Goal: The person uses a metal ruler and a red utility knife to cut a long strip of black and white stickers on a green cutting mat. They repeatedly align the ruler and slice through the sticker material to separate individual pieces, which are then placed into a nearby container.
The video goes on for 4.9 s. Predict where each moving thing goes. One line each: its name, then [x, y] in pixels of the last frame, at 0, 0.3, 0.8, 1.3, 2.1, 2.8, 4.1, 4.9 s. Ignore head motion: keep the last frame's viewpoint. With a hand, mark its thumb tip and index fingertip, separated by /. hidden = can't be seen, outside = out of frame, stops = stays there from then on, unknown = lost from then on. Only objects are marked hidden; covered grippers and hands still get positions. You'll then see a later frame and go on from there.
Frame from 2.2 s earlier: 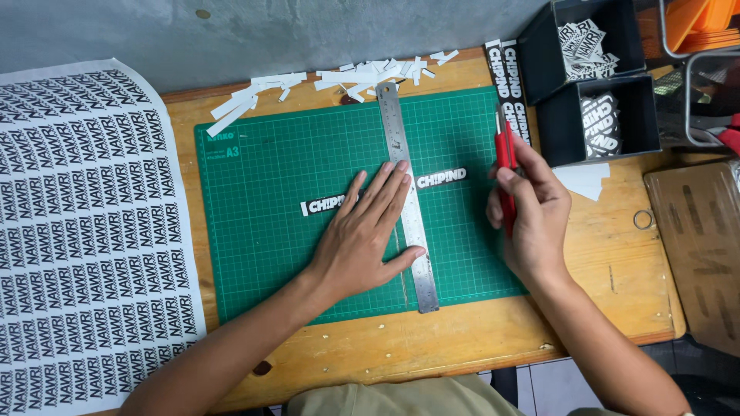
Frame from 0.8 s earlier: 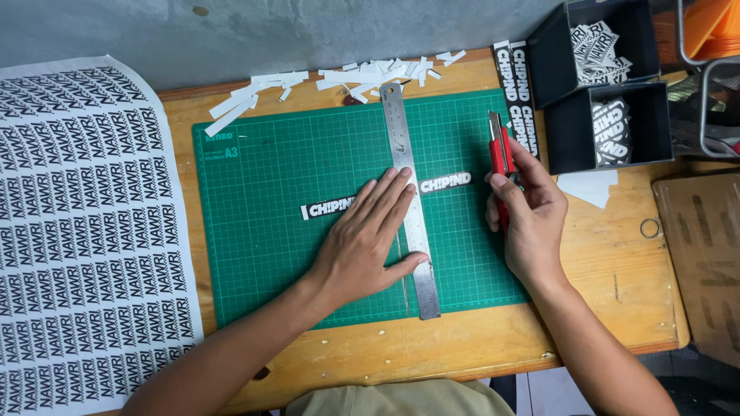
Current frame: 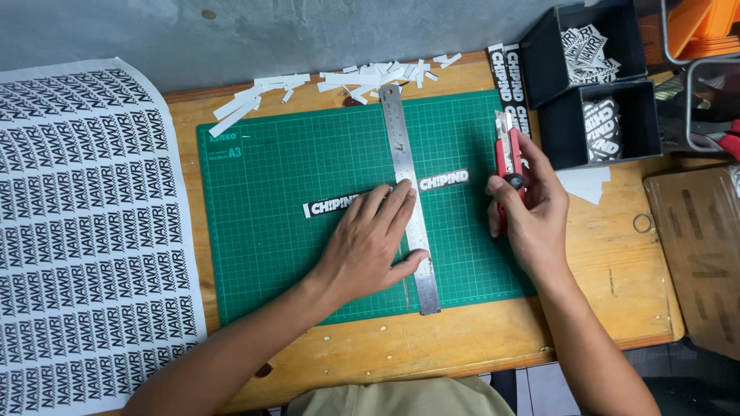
red utility knife: [508, 165] [495, 167] [492, 167] [445, 206] [431, 220] [462, 212] [460, 215] [608, 184]
CHIPIND sticker strip with white end: [330, 206] [330, 206] [329, 206] [330, 206] [331, 207] [331, 208] [331, 208] [347, 207]
single CHIPIND sticker: hidden hidden hidden hidden hidden [445, 175] [460, 167] [639, 131]
left hand: [424, 253]/[415, 195] [424, 251]/[413, 194] [424, 251]/[413, 193] [425, 251]/[415, 194] [425, 257]/[415, 194] [422, 253]/[422, 189] [425, 258]/[419, 191] [533, 209]/[606, 142]
right hand: [491, 180]/[514, 134] [482, 179]/[498, 136] [479, 184]/[494, 140] [445, 229]/[444, 184] [437, 255]/[432, 201] [462, 231]/[464, 184] [459, 225]/[447, 176] [594, 192]/[632, 129]

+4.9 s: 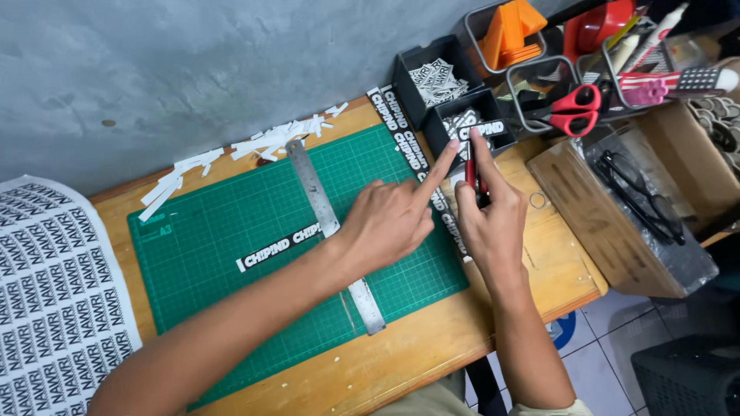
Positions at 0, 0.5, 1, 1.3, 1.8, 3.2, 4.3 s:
metal ruler: [331, 229] [331, 229] [336, 238] [330, 236] [331, 238] [317, 246] [333, 230]
red utility knife: [472, 176] [470, 173] [390, 220] [381, 221] [379, 220] [360, 233] [378, 220]
CHIPIND sticker strip with white end: [267, 252] [267, 252] [254, 257] [246, 259] [258, 255] [280, 240] [289, 225]
single CHIPIND sticker: [481, 129] [465, 124] [465, 133] [465, 133] [465, 133] hidden hidden
left hand: [426, 211]/[453, 144] [419, 191]/[453, 121] [342, 252]/[337, 213] [331, 270]/[309, 230] [355, 281]/[322, 227] [350, 289]/[322, 230] [362, 274]/[332, 210]
right hand: [465, 185]/[470, 129] [466, 190]/[474, 134] [388, 239]/[384, 182] [380, 241]/[376, 188] [376, 240]/[376, 186] [361, 251]/[361, 182] [379, 237]/[390, 172]

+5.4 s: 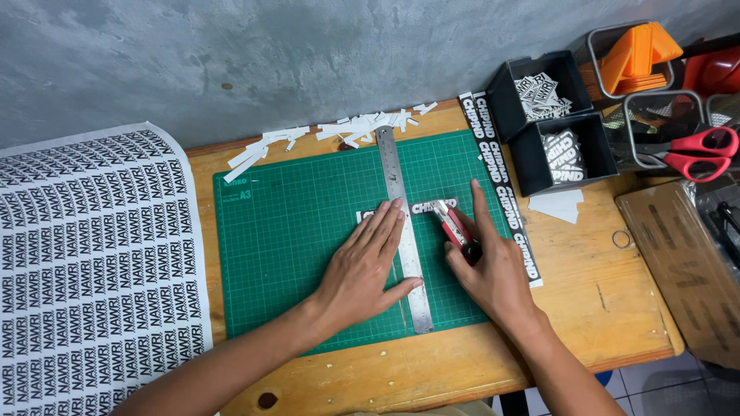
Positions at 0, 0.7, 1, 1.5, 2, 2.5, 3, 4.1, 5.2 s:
red utility knife: [456, 231] [471, 217] [469, 216] [485, 211] [485, 211] [484, 211] [432, 228] [435, 231] [463, 235]
right hand: [448, 248]/[476, 184] [462, 238]/[489, 182] [460, 235]/[485, 182] [473, 228]/[501, 176] [471, 228]/[499, 177] [475, 227]/[490, 188] [432, 248]/[433, 209] [434, 250]/[435, 212] [461, 252]/[463, 209]

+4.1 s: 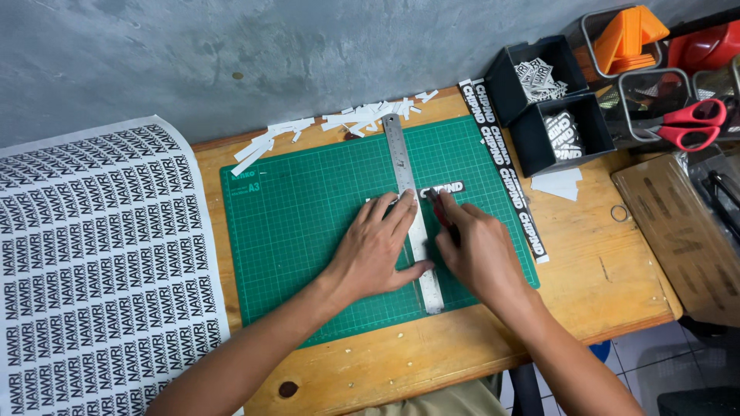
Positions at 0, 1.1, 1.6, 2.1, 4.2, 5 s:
metal ruler: [414, 215] [414, 216] [414, 218] [417, 217] [414, 213] [393, 220]
red utility knife: [443, 215] [470, 218] [457, 211] [470, 206] [482, 197] [455, 211]
CHIPIND sticker strip with white end: [372, 200] [374, 203] hidden hidden [392, 203] [392, 203]
single CHIPIND sticker: [442, 190] [442, 190] [443, 184] [450, 183] [562, 129] [562, 129]
left hand: [428, 267]/[415, 207] [427, 265]/[420, 200] [429, 264]/[429, 193] [452, 250]/[446, 183] outside [403, 238]/[392, 187]
right hand: [443, 233]/[441, 197] [470, 234]/[469, 193] [457, 219]/[446, 185] [472, 221]/[464, 184] [481, 213]/[485, 181] [455, 227]/[458, 189]

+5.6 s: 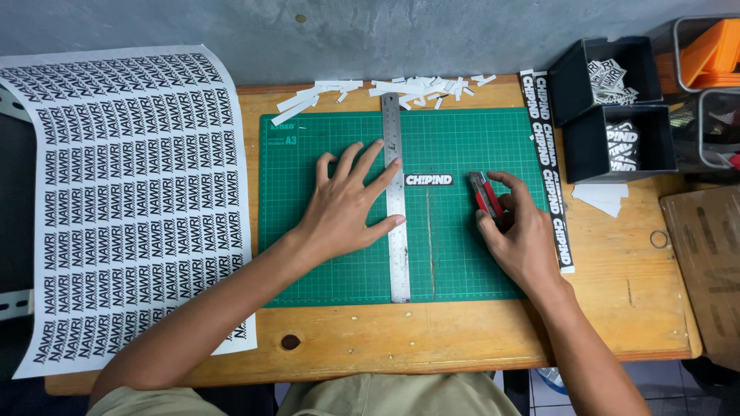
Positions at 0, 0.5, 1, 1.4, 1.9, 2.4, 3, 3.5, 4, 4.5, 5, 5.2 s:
metal ruler: [395, 199] [395, 197] [396, 196] [397, 195] [397, 191] [394, 195] [375, 203] [381, 209] [382, 211] [380, 209] [396, 201] [395, 202]
red utility knife: [487, 199] [487, 200] [488, 198] [487, 199] [486, 197] [447, 216] [413, 218] [410, 222] [421, 210] [414, 213] [441, 202] [462, 179]
CHIPIND sticker strip with white end: [427, 179] [427, 179] [427, 179] [427, 179] [427, 179] [428, 176] [404, 178] [412, 176] stops
left hand: [400, 218]/[398, 166] [402, 216]/[398, 162] [401, 213]/[398, 164] [401, 213]/[400, 162] [402, 208]/[403, 157] [401, 216]/[407, 174] [382, 228]/[362, 166] [392, 246]/[375, 179] [398, 247]/[373, 161] [396, 251]/[372, 166] [406, 243]/[398, 159] [403, 244]/[400, 160]
right hand: [483, 215]/[494, 176] [482, 213]/[493, 176] [481, 215]/[493, 176] [482, 213]/[493, 176] [481, 212]/[491, 176] [438, 222]/[434, 197] [412, 229]/[409, 209] [414, 232]/[412, 210] [415, 220]/[415, 182] [409, 223]/[406, 202] [443, 214]/[445, 198] [453, 195]/[465, 173]

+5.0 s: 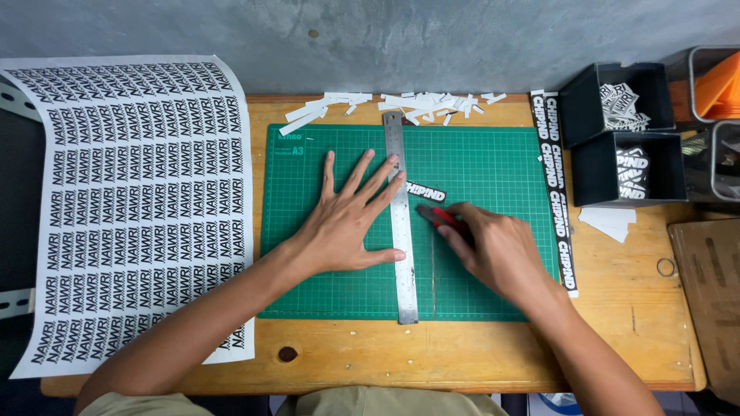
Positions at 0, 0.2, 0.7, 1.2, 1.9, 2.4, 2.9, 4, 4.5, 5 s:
metal ruler: [400, 217] [399, 219] [395, 226] [419, 219] [420, 219] [420, 221] [442, 203] [406, 222] stops
red utility knife: [445, 220] [467, 198] [450, 191] [447, 213] [447, 223] [450, 222] [448, 212] [421, 232] [449, 224] [450, 224]
CHIPIND sticker strip with white end: [422, 192] [422, 192] [418, 190] [400, 188] [390, 209] [385, 207] [396, 211] [389, 202] [408, 199] [408, 199]
left hand: [408, 260]/[404, 175] [405, 261]/[406, 176] [402, 268]/[398, 182] [432, 250]/[419, 169] [401, 242]/[394, 202] [365, 222]/[393, 206] [384, 235]/[402, 215] [385, 242]/[390, 208] [410, 241]/[409, 196] [411, 249]/[404, 200]
right hand: [447, 232]/[449, 216] [458, 214]/[470, 192] [435, 204]/[447, 175] [434, 227]/[441, 204] [429, 237]/[448, 222] [432, 236]/[451, 222] [445, 229]/[460, 214] [418, 246]/[423, 223] [447, 239]/[451, 220] [439, 235]/[445, 217]

